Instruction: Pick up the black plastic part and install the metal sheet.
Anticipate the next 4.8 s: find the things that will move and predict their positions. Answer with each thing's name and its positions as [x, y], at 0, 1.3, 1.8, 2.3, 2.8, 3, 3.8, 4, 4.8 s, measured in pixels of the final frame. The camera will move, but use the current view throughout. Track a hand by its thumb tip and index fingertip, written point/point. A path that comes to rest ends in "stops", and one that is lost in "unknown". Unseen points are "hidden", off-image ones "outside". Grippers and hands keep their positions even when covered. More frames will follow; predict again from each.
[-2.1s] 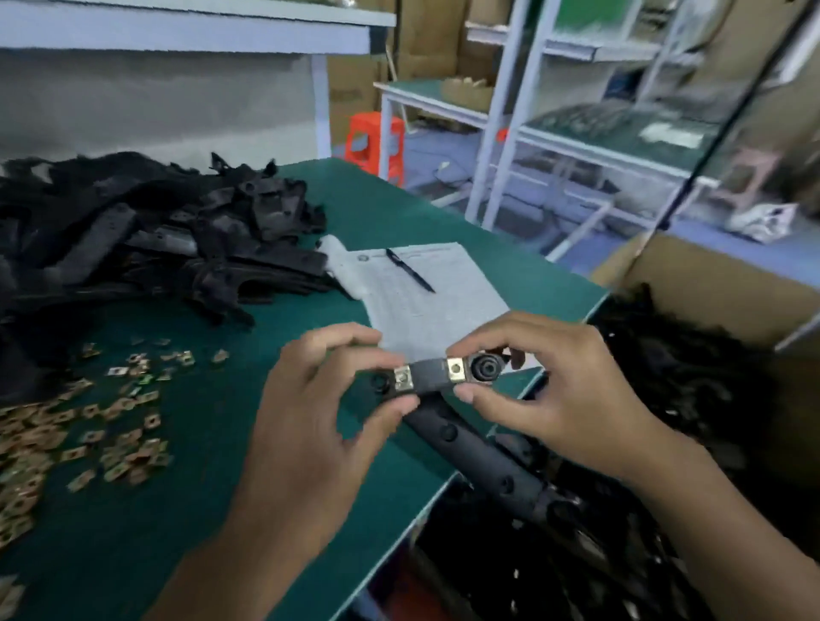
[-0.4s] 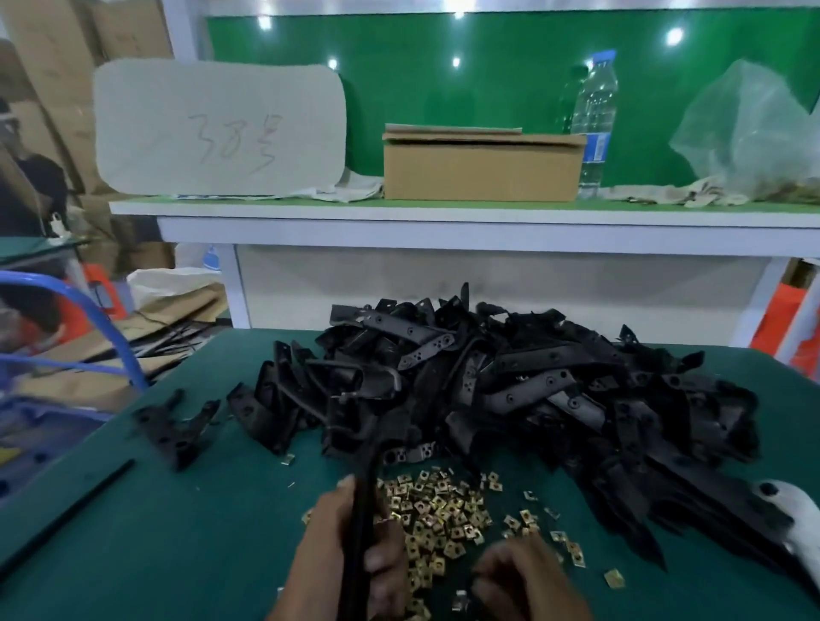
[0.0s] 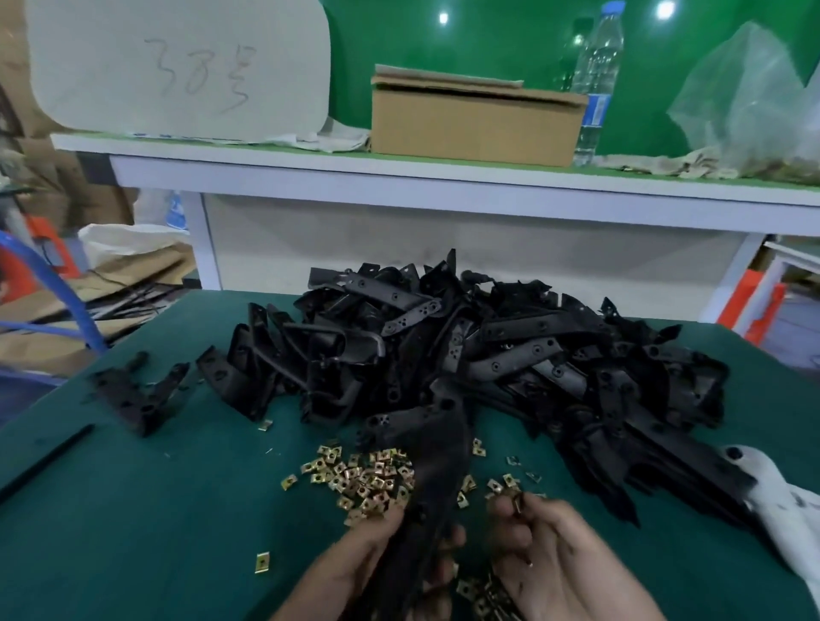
black plastic bracket: [429, 493] outside outside outside [452, 614] [447, 605] [437, 592] [440, 602] [446, 619]
brass metal clip: hidden [468, 568] [469, 574] [468, 573] [447, 534] [437, 524] [422, 521] [423, 528] [434, 543]
brass metal clip: hidden hidden hidden hidden hidden [528, 521] [515, 503] [516, 499] [506, 506]
left hand: [427, 506]/[460, 537] [480, 607]/outside [479, 618]/outside [473, 615]/[467, 581] [455, 584]/[448, 521] [452, 565]/[441, 517] [433, 555]/[423, 510] [443, 572]/[428, 522] [455, 584]/[440, 534]
right hand: [551, 537]/[507, 489] [467, 561]/[471, 555] [473, 559]/[460, 557] [492, 532]/[460, 548] [531, 546]/[522, 478] [522, 537]/[513, 470] [520, 499]/[505, 482] [519, 508]/[504, 486] [518, 517]/[501, 490]

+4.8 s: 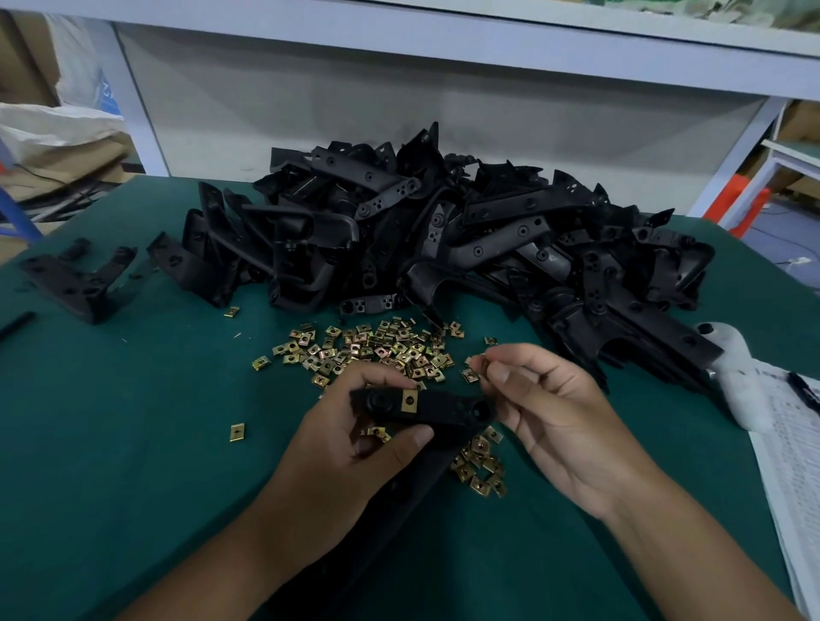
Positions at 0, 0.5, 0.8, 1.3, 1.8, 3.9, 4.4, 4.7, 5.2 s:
black plastic bracket: [309, 228] [309, 228] [309, 228] [309, 228] [309, 228] [309, 228] [309, 228] [310, 226] [272, 199]
brass metal clip: [484, 366] [465, 393] [466, 395] [464, 394] [461, 410] hidden hidden hidden hidden
left hand: [429, 435]/[415, 393] [433, 448]/[420, 404] [433, 446]/[420, 402] [428, 433]/[416, 394] [425, 434]/[414, 395] [433, 357]/[429, 328] [281, 299]/[283, 281] [310, 257]/[310, 230] [142, 154]/[191, 175]
right hand: [496, 373]/[480, 354] [472, 394]/[462, 380] [476, 396]/[465, 385] [465, 422]/[459, 388] [455, 437]/[456, 392] [416, 406]/[396, 420] [418, 421]/[438, 449] [397, 430]/[429, 446] [442, 384]/[440, 380]

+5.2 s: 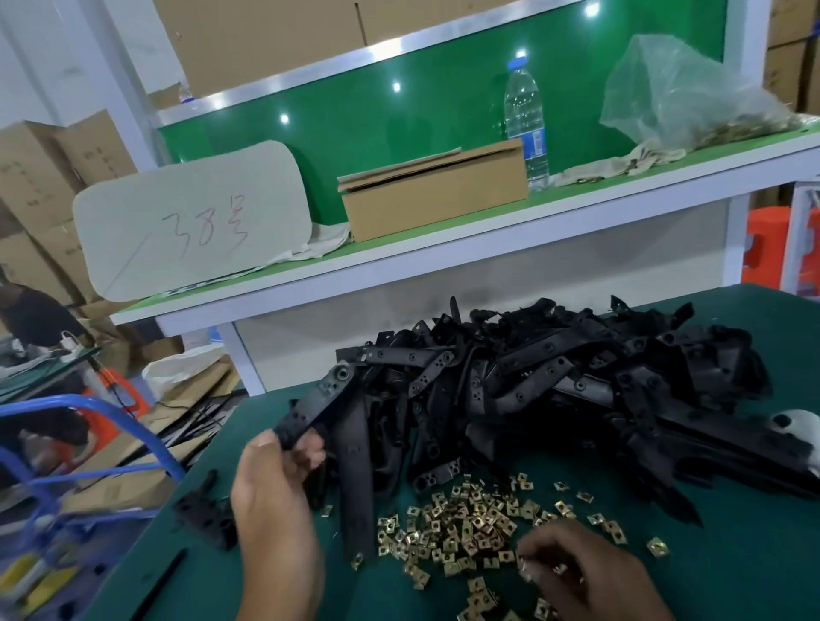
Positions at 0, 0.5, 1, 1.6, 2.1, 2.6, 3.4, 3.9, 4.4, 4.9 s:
black plastic bracket: [343, 429] [477, 583] outside outside outside outside outside outside outside outside
brass metal clip: hidden hidden [547, 525] [541, 545] [523, 556] [522, 590] [523, 596] [505, 596] [494, 591] hidden
brass metal clip: hidden hidden hidden hidden hidden hidden hidden hidden [539, 533] [510, 593]
left hand: [262, 432]/[291, 437] [446, 533]/[452, 550] outside/[501, 612] outside/[508, 613] outside/[514, 608] outside/[526, 615] outside/[514, 572] [518, 620]/[500, 585] [507, 615]/[496, 575] [515, 614]/[506, 577]
right hand: [518, 557]/[512, 554] [562, 510]/[547, 496] [551, 525]/[528, 509] [540, 536]/[529, 536] [534, 556]/[522, 554] [528, 588]/[527, 581] [536, 560]/[524, 581] [564, 568]/[535, 509] [547, 542]/[525, 518] [520, 602]/[512, 585]

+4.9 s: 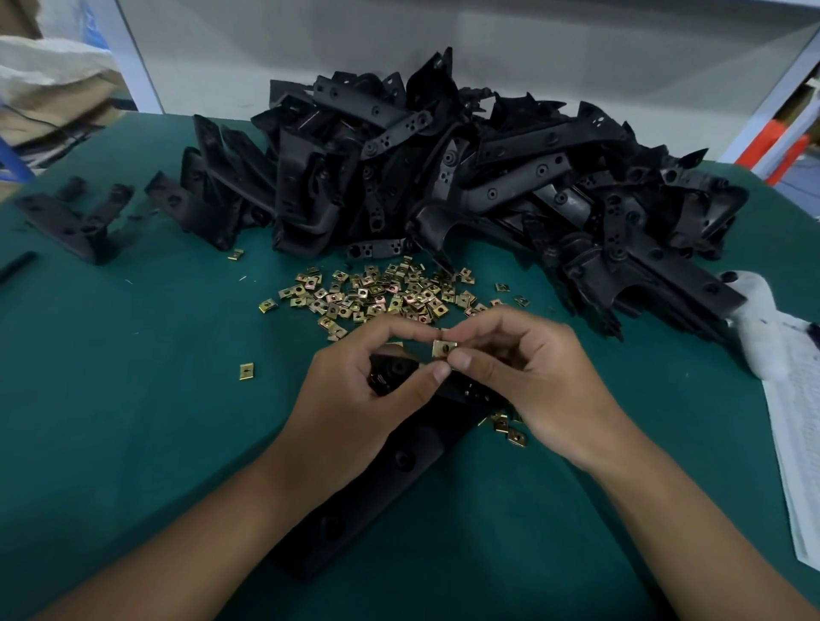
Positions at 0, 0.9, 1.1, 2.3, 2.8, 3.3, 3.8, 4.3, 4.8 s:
brass metal clip: [443, 348] [444, 345] [440, 343] [446, 353] [450, 353] [448, 352] [445, 360] [441, 370] [437, 358]
left hand: [445, 365]/[443, 335] [436, 352]/[438, 342] [435, 350]/[435, 337] [441, 361]/[441, 353] [443, 361]/[442, 353] [439, 360]/[443, 346] [444, 363]/[441, 364] [435, 379]/[436, 376] [431, 359]/[433, 369]
right hand: [452, 357]/[445, 344] [460, 344]/[453, 340] [451, 350]/[450, 341] [463, 345]/[451, 316] [465, 343]/[455, 329] [467, 336]/[452, 312] [447, 370]/[457, 330] [448, 378]/[456, 352] [443, 362]/[429, 338]

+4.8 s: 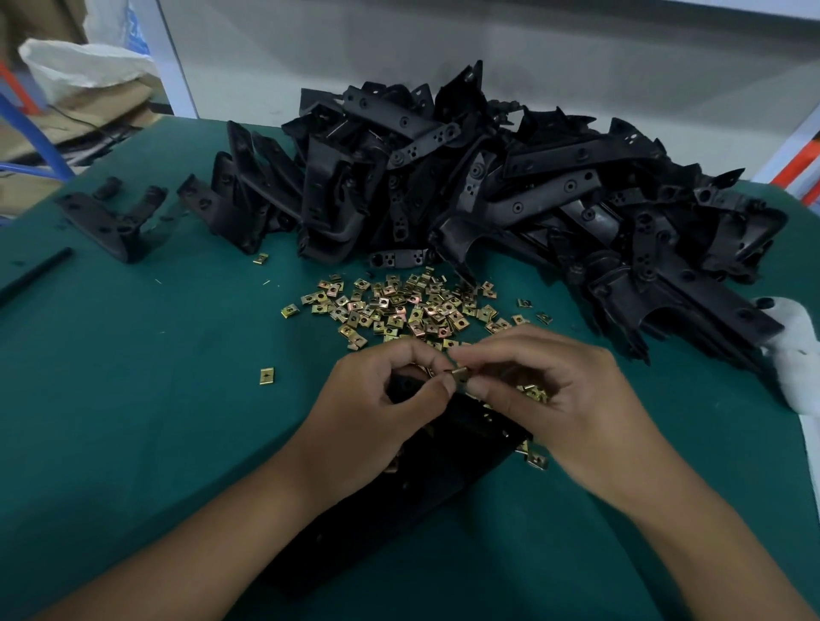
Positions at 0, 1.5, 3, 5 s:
black plastic bracket: [433, 461] [441, 451] [430, 444] hidden
brass metal clip: [459, 374] [493, 337] [473, 391] hidden
left hand: [453, 375]/[454, 385] [457, 373]/[459, 368] [429, 348]/[427, 348] [638, 513]/[623, 508]
right hand: [465, 379]/[452, 354] [496, 350]/[496, 335] [482, 362]/[478, 381] unknown

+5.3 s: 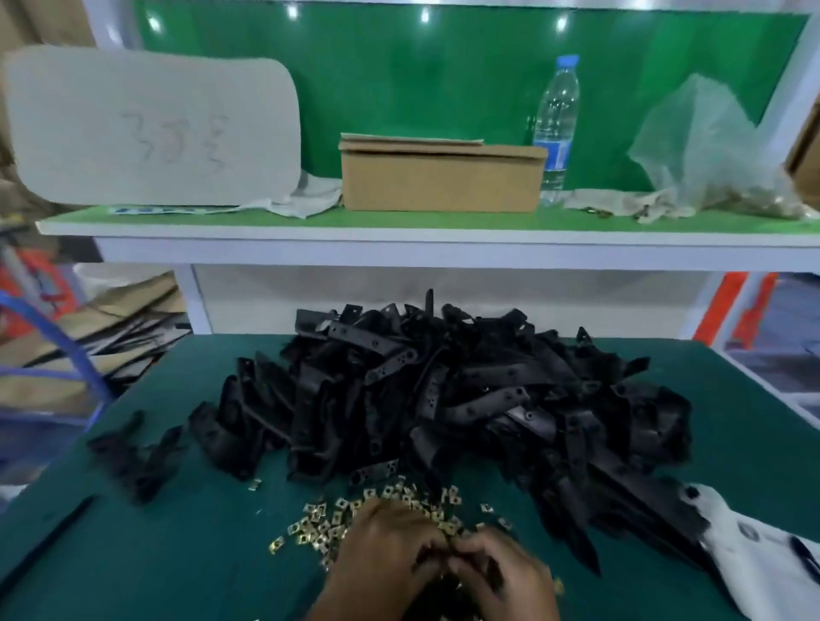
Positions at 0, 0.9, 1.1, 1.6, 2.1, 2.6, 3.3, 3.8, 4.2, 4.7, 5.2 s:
black plastic bracket: [451, 443] [353, 524] [356, 536] [365, 567] [374, 598] outside outside outside outside outside outside
brass metal clip: hidden hidden hidden hidden hidden [476, 546] [458, 556] [440, 582] [424, 605] [421, 613] [392, 602]
left hand: [444, 570]/[434, 561] [310, 456]/[349, 458] unknown
right hand: [439, 577]/[449, 573] [437, 573]/[417, 560] [471, 538]/[455, 543] [499, 539]/[477, 512] [490, 542]/[466, 523] [472, 562]/[456, 540] [460, 568]/[456, 575] [445, 578]/[427, 580] [428, 604]/[425, 614] [425, 617]/outside [474, 593]/[445, 564]

